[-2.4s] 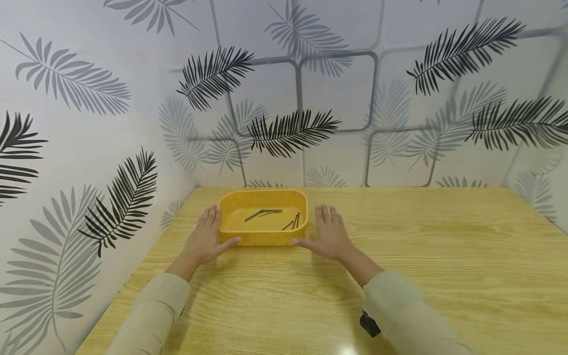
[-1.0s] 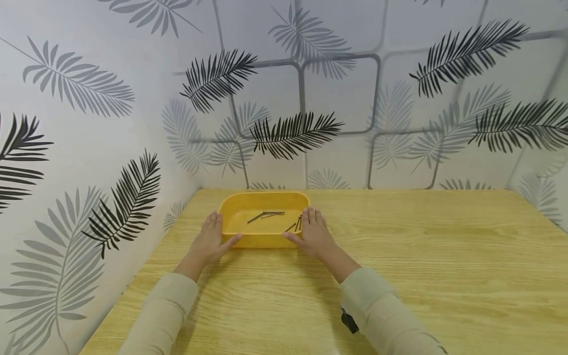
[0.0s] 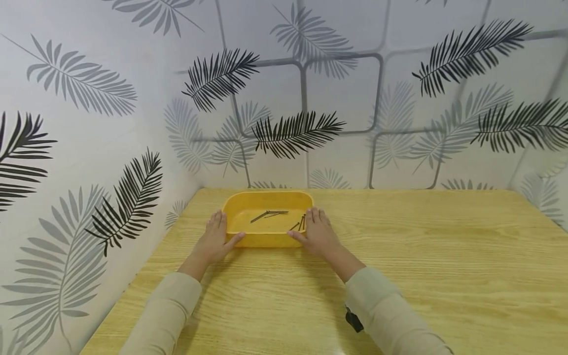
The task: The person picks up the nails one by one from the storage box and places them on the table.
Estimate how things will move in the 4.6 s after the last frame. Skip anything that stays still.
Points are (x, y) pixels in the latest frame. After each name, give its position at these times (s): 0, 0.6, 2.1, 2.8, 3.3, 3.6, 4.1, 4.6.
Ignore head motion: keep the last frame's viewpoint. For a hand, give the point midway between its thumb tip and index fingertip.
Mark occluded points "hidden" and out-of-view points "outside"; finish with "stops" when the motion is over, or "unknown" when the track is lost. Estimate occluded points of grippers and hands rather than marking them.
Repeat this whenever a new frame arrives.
yellow plastic storage box: (268, 218) (272, 218) (284, 219) (288, 219) (292, 219) (295, 219) (298, 220) (302, 220)

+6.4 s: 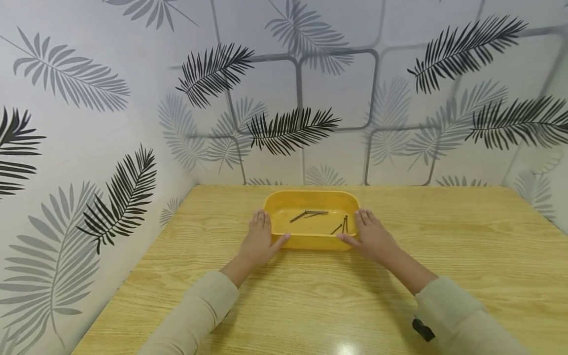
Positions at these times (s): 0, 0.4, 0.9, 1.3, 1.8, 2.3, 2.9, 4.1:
yellow plastic storage box: (310, 219) (313, 219) (314, 220) (315, 221) hidden hidden hidden (322, 228)

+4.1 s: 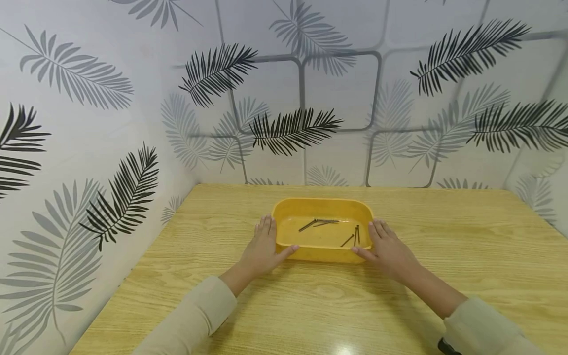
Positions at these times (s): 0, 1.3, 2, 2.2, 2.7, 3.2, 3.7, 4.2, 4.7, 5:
yellow plastic storage box: (323, 229) (324, 234) (324, 236) (324, 237) (324, 238) (324, 239) (324, 239) (324, 241) stops

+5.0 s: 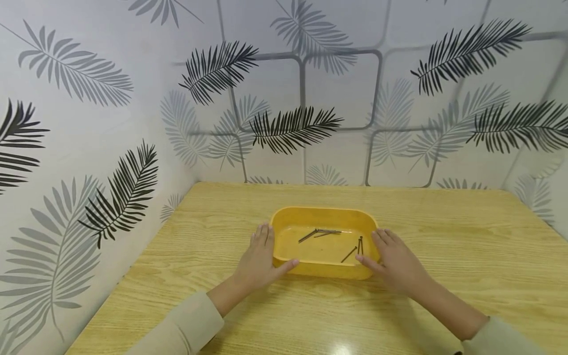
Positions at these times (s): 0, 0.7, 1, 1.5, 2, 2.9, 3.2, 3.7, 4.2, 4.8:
dark metal nail: (349, 254) (349, 254) hidden hidden hidden (341, 238) (343, 236) (351, 227) (366, 222) (385, 220)
right hand: (359, 240) (342, 247) (344, 249) (343, 249) (342, 248) (344, 240) (344, 237) (352, 229) (366, 224) (380, 224)

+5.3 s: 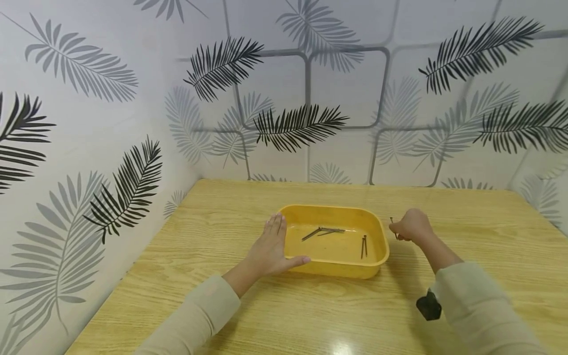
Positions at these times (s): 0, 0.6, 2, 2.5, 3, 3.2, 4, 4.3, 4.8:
dark metal nail: (394, 228) (393, 236) (391, 241) stops

